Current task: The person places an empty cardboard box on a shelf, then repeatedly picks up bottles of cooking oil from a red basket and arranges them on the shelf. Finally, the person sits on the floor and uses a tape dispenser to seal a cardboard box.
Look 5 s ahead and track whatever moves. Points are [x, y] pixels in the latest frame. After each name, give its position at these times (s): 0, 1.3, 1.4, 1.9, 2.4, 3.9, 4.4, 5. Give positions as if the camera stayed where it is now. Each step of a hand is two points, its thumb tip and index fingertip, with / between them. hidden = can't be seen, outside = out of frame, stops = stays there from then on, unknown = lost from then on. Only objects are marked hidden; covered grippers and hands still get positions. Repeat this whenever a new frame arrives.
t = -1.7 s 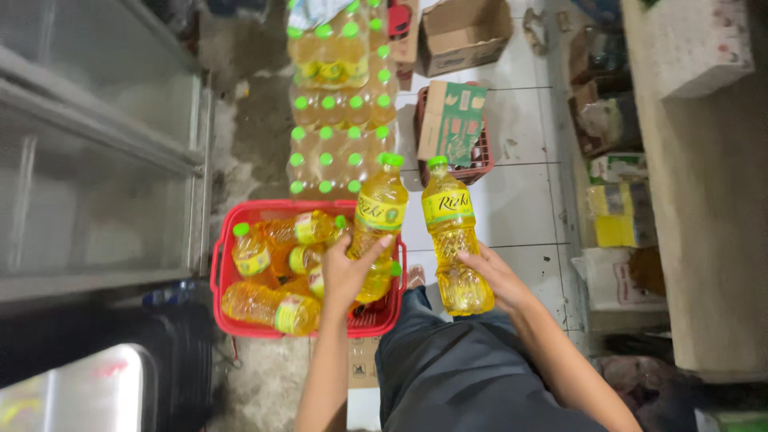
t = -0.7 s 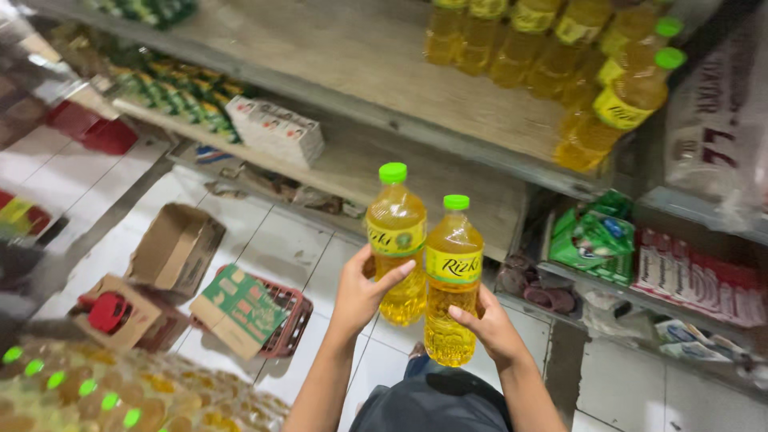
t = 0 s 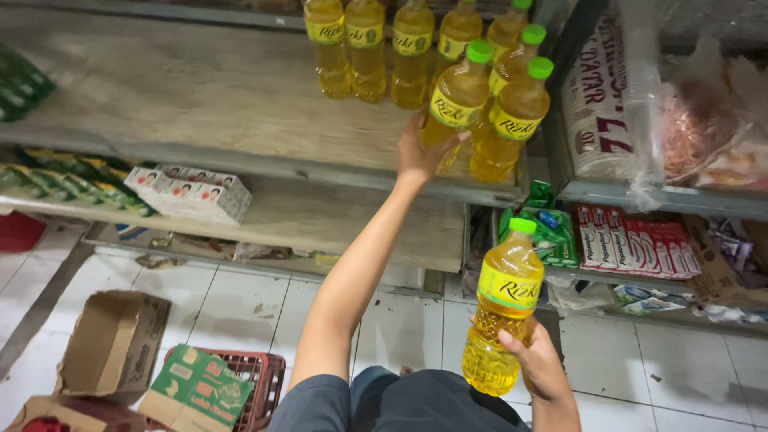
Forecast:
Rizki cooking oil bottle with green cap: [454, 108] [457, 68] [457, 68] [457, 68] [457, 68] [457, 68] hidden hidden
Rizki cooking oil bottle with green cap: [505, 308] [518, 209] [512, 168] [455, 123] [457, 118] [450, 124] hidden hidden
left hand: [465, 136]/[432, 103] [440, 159]/[440, 134] [429, 163]/[436, 135] [428, 170]/[424, 128] [437, 162]/[427, 127] [441, 223]/[415, 181] [282, 429]/[242, 408] outside
right hand: [501, 334]/[492, 307] [507, 241]/[506, 218] [486, 202]/[506, 170] [431, 144]/[461, 124] [444, 168]/[472, 141] [447, 227]/[470, 193] [282, 423]/[255, 382] outside

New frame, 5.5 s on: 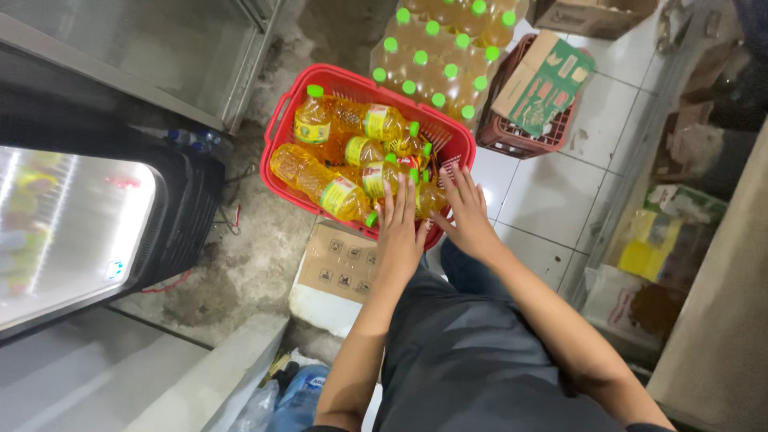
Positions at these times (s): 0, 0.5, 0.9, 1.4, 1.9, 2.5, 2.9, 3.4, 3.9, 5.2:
Rizki cooking oil bottle with green cap: [378, 181] [378, 181] [398, 184] [399, 185] [381, 176] [382, 158] [388, 163] [395, 166] [453, 186] outside
Rizki cooking oil bottle with green cap: [422, 202] [422, 202] [424, 211] [426, 210] [420, 214] [431, 205] [431, 205] [435, 206] [526, 190] outside
left hand: [429, 225]/[409, 183] [407, 209]/[417, 163] [391, 204]/[405, 166] [394, 209]/[404, 166] [394, 196]/[386, 148] [402, 159]/[360, 137] [410, 170]/[372, 130] [416, 168]/[387, 140] [458, 183]/[456, 153] outside
right hand: [434, 220]/[444, 175] [435, 224]/[443, 184] [439, 228]/[445, 187] [444, 226]/[447, 187] [453, 220]/[448, 201] [435, 202]/[446, 175] [427, 207]/[445, 172] [421, 221]/[447, 179] [540, 203]/[582, 154] outside

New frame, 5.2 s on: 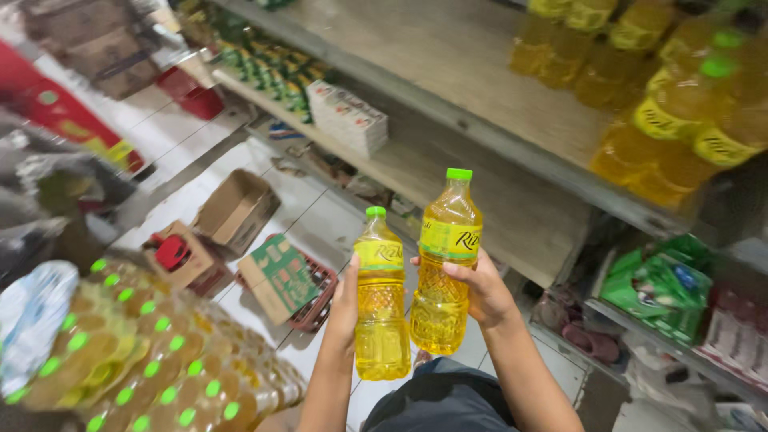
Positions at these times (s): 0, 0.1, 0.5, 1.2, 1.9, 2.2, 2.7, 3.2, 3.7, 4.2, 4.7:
Rizki cooking oil bottle with green cap: [380, 295] [408, 281] [495, 222] [577, 62] [597, 44] [601, 50] [621, 0] [621, 0] [610, 49] [615, 49] [624, 13]
Rizki cooking oil bottle with green cap: [446, 264] [477, 250] [575, 226] [586, 181] [591, 187] [584, 188] [623, 106] [580, 62] [608, 115] [619, 112] [589, 67]
left hand: [355, 259]/[384, 259] [378, 243]/[420, 253] [491, 222]/[493, 212] [572, 105]/[576, 57] [593, 90]/[573, 52] [592, 97]/[576, 65] [557, 137]/[575, 93] [560, 134]/[564, 80] [589, 100]/[564, 68] [582, 100]/[580, 78] [539, 111]/[568, 77]
right hand: [448, 266]/[430, 237] [475, 255]/[459, 228] [554, 244]/[555, 212] [559, 208]/[591, 185] [564, 217]/[607, 196] [557, 217]/[599, 197] [577, 151]/[637, 124] [538, 126]/[594, 95] [565, 160]/[596, 146] [574, 155]/[608, 146] [565, 97]/[597, 86]

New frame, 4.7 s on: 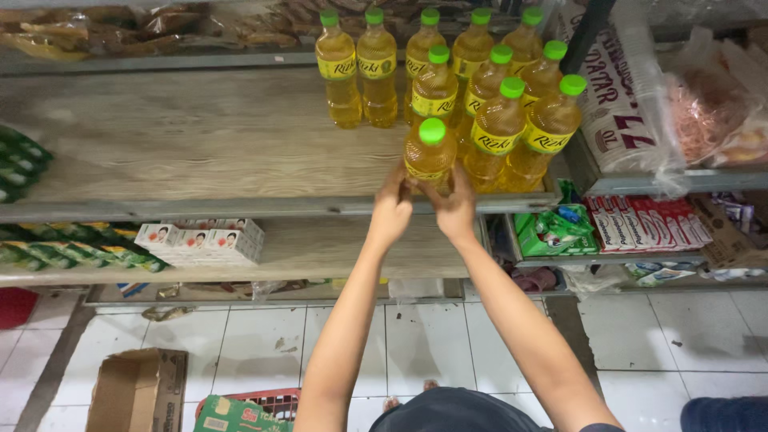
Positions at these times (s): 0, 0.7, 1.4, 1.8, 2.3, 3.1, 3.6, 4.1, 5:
Rizki cooking oil bottle with green cap: [430, 158] [442, 143] [446, 147] stops
left hand: [403, 196]/[409, 154] [450, 180]/[417, 152] [436, 245]/[411, 212] [371, 408]/[323, 395] outside outside outside outside outside
right hand: [420, 180]/[440, 156] [441, 212]/[450, 192] [458, 226]/[471, 194] [374, 378]/[352, 332] outside outside outside outside outside

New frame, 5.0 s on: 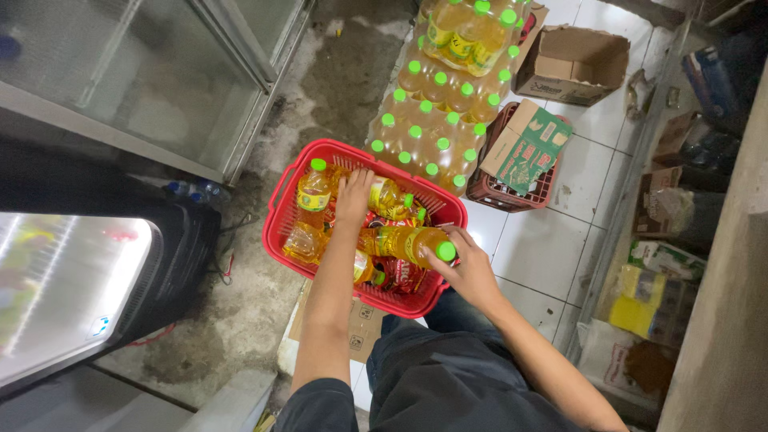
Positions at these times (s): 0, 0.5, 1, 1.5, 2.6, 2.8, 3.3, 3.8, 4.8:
Rizki cooking oil bottle with green cap: [408, 244] [408, 237] [427, 237] [543, 267] outside outside hidden outside outside
Rizki cooking oil bottle with green cap: [374, 193] [365, 188] [346, 224] [351, 253] outside outside outside outside outside
left hand: [364, 188]/[370, 174] [364, 206]/[355, 175] [371, 235]/[334, 203] [368, 279]/[355, 237] outside outside outside outside outside
right hand: [428, 253]/[440, 234] [422, 242]/[432, 213] [440, 236]/[442, 212] [650, 235]/[597, 212] outside outside outside outside outside

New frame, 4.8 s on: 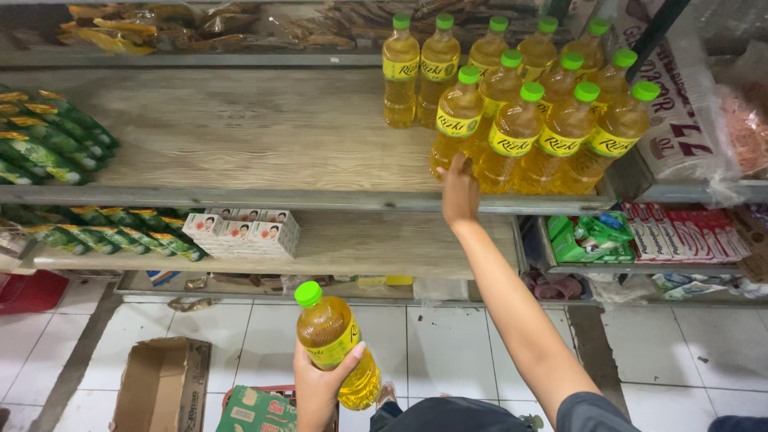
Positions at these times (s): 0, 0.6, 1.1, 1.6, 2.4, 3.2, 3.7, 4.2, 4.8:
Rizki cooking oil bottle with green cap: [456, 124] [467, 103] [467, 103] [467, 103] [467, 103] hidden hidden hidden hidden
Rizki cooking oil bottle with green cap: [336, 346] [368, 318] [461, 205] [460, 142] [464, 137] hidden hidden hidden hidden
left hand: [361, 349]/[334, 318] [396, 327]/[366, 290] [492, 225]/[447, 168] [472, 174]/[446, 148] [477, 167]/[444, 141] outside outside outside outside
right hand: [441, 168]/[457, 161] [444, 212]/[444, 198] [446, 252]/[462, 231] [467, 219]/[499, 181] [481, 240]/[489, 215] [393, 425]/[373, 378] outside outside outside

